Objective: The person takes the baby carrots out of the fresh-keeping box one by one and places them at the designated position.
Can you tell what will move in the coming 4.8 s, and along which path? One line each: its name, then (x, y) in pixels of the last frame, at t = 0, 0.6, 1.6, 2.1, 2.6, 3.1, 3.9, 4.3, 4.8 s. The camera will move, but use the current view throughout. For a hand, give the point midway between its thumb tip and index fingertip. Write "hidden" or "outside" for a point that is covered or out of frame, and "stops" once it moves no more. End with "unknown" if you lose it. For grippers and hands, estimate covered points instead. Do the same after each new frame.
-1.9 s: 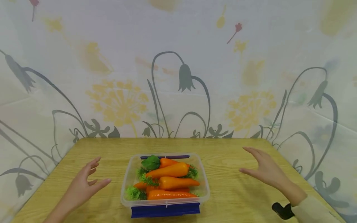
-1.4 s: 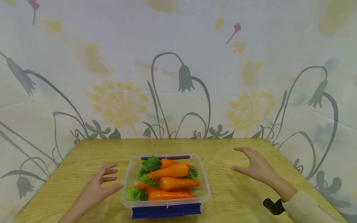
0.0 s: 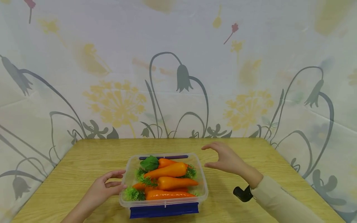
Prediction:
orange carrot with feathery leaves: (170, 171) (170, 171) (170, 171) (169, 171) (168, 169) (173, 164) (191, 150) (202, 144) (211, 148)
right hand: (204, 157) (188, 159) (173, 169) (172, 172) (174, 168) (180, 163) (195, 152) (205, 146) (213, 149)

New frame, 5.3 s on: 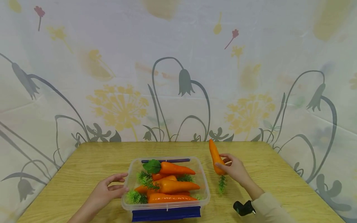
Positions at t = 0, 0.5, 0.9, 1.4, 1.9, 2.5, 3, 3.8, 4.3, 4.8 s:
orange carrot with feathery leaves: (216, 159) (215, 164) stops
right hand: (218, 159) (217, 164) (216, 165) (216, 162) (211, 153) (196, 150) (185, 152) (173, 163) (171, 169) (170, 170)

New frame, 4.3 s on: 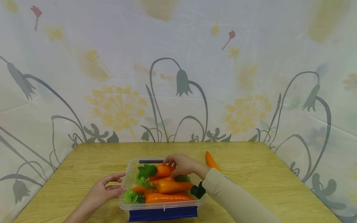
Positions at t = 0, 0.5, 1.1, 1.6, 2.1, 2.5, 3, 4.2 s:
red-orange carrot with broad leaves: (168, 171) (169, 172) (171, 168) (176, 163) (189, 159) (198, 160) (210, 161) (221, 164)
right hand: (168, 169) (168, 170) (169, 165) (174, 158) (187, 151) (197, 151) (209, 152) (220, 156)

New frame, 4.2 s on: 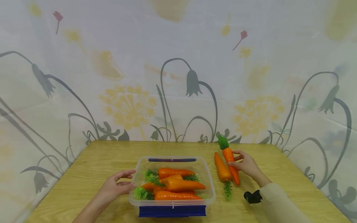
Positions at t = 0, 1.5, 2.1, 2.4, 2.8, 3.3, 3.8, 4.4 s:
right hand: (230, 157) (226, 151) (213, 148) (207, 149) (196, 154) (183, 163) (178, 177) (175, 183)

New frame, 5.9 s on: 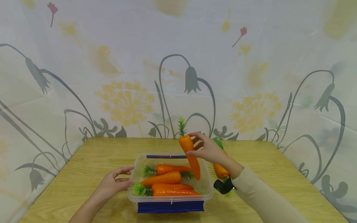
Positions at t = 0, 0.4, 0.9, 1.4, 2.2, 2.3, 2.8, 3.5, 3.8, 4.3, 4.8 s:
orange carrot with feathery leaves: (191, 155) (200, 154) (210, 154) (222, 156) (235, 159) (235, 159) (236, 163) (235, 166) (242, 164) stops
right hand: (188, 144) (198, 141) (210, 141) (222, 143) (234, 147) (234, 148) (235, 153) (235, 156) (237, 151) (227, 144) (217, 143)

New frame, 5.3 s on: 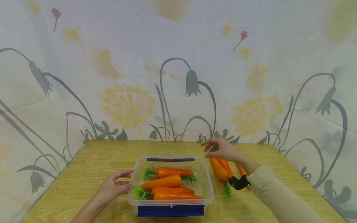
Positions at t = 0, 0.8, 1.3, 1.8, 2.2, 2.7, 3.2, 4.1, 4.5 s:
large glossy orange carrot: (175, 196) (175, 196) (175, 196) (175, 196) (175, 196) (176, 195) (180, 190) (199, 177) (208, 177)
right hand: (204, 150) (180, 166) (173, 180) (172, 191) (170, 193) (170, 192) (174, 184) (194, 168) (205, 167)

